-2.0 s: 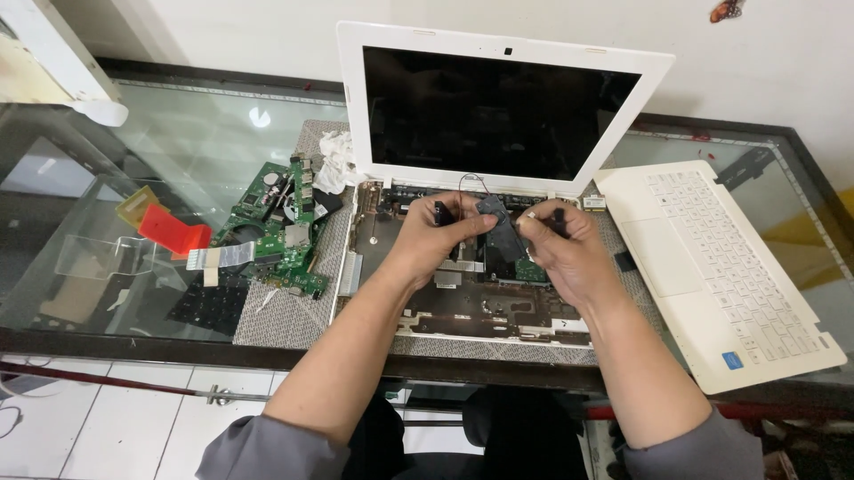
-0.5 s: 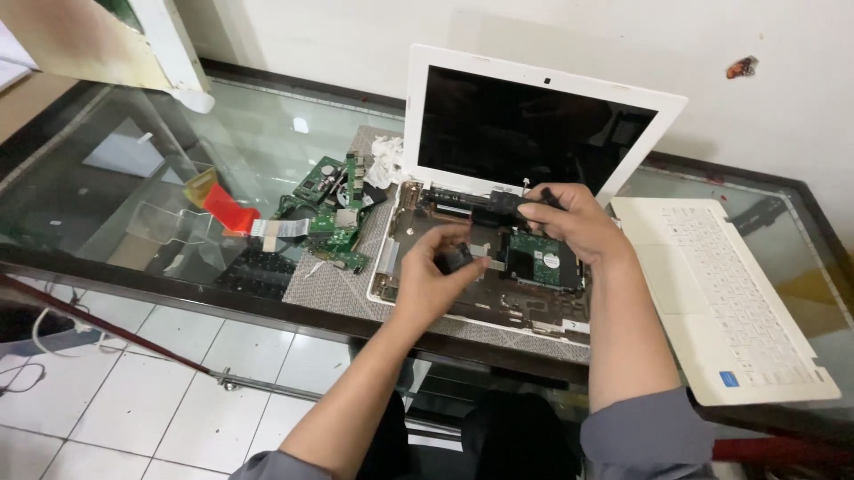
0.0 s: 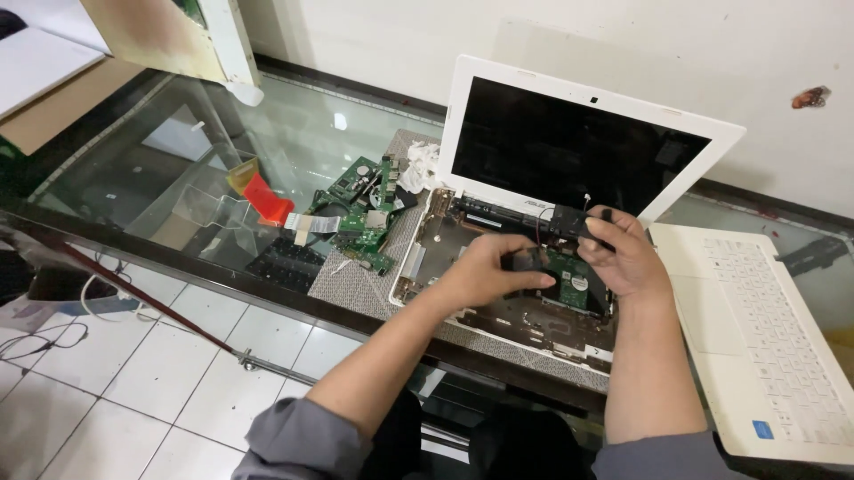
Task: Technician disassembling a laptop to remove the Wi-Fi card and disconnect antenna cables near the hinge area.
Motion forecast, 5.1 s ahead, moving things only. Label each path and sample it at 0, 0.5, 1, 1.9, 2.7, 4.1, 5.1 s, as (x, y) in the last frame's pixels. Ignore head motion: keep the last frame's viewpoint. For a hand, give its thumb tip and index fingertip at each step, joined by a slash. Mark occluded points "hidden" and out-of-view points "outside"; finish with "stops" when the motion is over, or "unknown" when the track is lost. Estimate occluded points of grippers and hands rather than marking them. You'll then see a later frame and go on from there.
black speaker module with orange strip: (523, 260) (504, 196) (509, 190) (515, 179) (514, 175) (529, 196) (537, 195)
black speaker module with white connector: (571, 223) (599, 199) (623, 199) (650, 210) (561, 230) (556, 274) hidden
blue-handled screwdriver: (606, 221) (620, 220) (640, 221) (664, 223) (601, 221) (647, 280) (647, 280)
left hand: (552, 288)/(543, 268) (529, 157)/(542, 181) (518, 149)/(544, 164) (523, 173)/(524, 160) (521, 164)/(522, 153) (540, 192)/(536, 176) (550, 200)/(549, 180)
right hand: (586, 222)/(585, 229) (606, 207)/(610, 221) (641, 199)/(639, 213) (672, 198)/(665, 205) (566, 223)/(576, 212) (659, 232)/(669, 222) (550, 216)/(546, 226)

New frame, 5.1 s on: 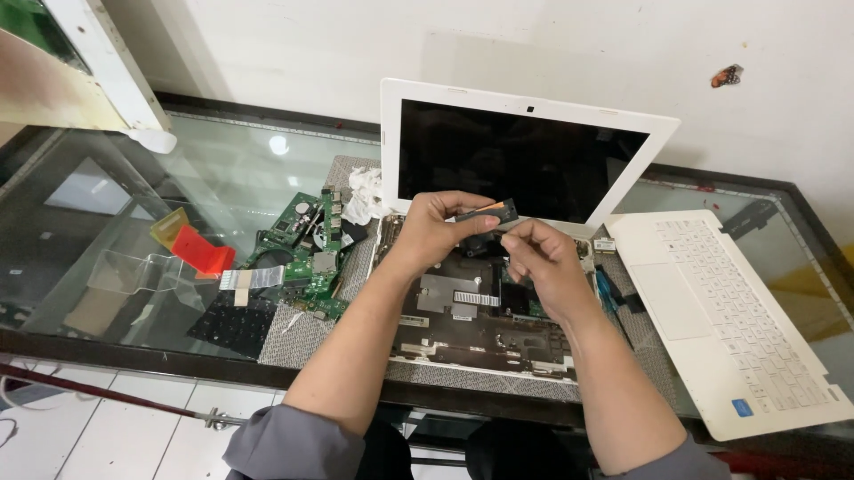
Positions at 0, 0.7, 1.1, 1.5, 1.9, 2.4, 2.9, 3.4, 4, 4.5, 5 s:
black speaker module with orange strip: (487, 217) (490, 226) (491, 227) (473, 221) (463, 219) (468, 237) (465, 284) (444, 274) hidden hidden hidden
black speaker module with white connector: hidden hidden hidden hidden hidden (500, 250) (535, 252) (524, 245) (505, 245) (499, 232) (507, 228)
left hand: (501, 222)/(496, 200) (509, 241)/(505, 221) (505, 250)/(497, 224) (496, 247)/(492, 207) (485, 239)/(484, 210) (482, 261)/(488, 234) (505, 272)/(510, 257) (486, 243)/(486, 243) (491, 241)/(493, 236) (493, 222)/(487, 216) (496, 225)/(500, 216)
right hand: (504, 236)/(502, 248) (512, 229)/(504, 238) (505, 233)/(496, 245) (506, 235)/(506, 242) (518, 230)/(518, 237) (515, 230)/(519, 242) (499, 238)/(502, 246) (524, 258)/(523, 236) (496, 256)/(501, 226) (519, 227)/(509, 216) (517, 229)/(509, 214)

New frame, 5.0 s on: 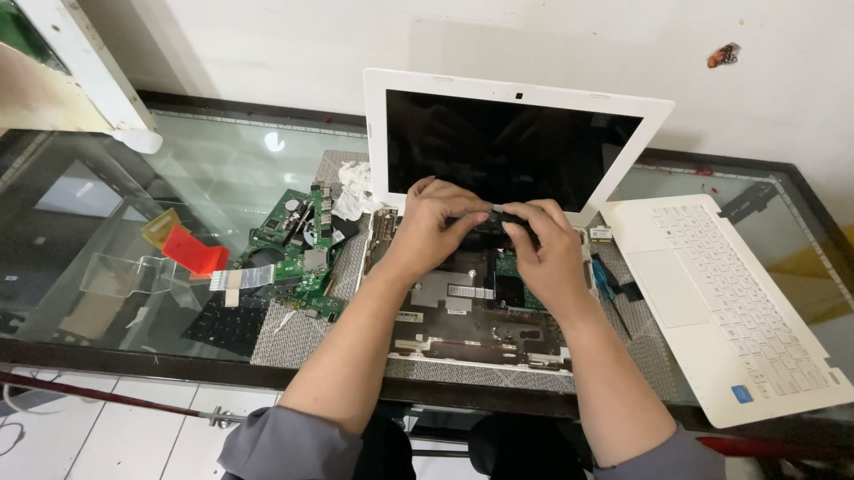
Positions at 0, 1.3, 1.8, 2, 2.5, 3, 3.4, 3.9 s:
black speaker module with white connector: (499, 220) (533, 213) (546, 205) (545, 205) (551, 203) (569, 199) (581, 195) (587, 194)
left hand: (487, 217)/(491, 208) (500, 228)/(508, 223) (496, 230)/(506, 225) (493, 227)/(504, 225) (496, 227)/(505, 227) (493, 231)/(500, 231) (498, 242)/(506, 237) (498, 249)/(506, 243)
right hand: (509, 221)/(501, 205) (536, 203)/(536, 191) (544, 199)/(542, 191) (544, 199)/(541, 192) (551, 198)/(550, 191) (571, 192)/(569, 186) (585, 188)/(580, 182) (593, 186)/(587, 181)

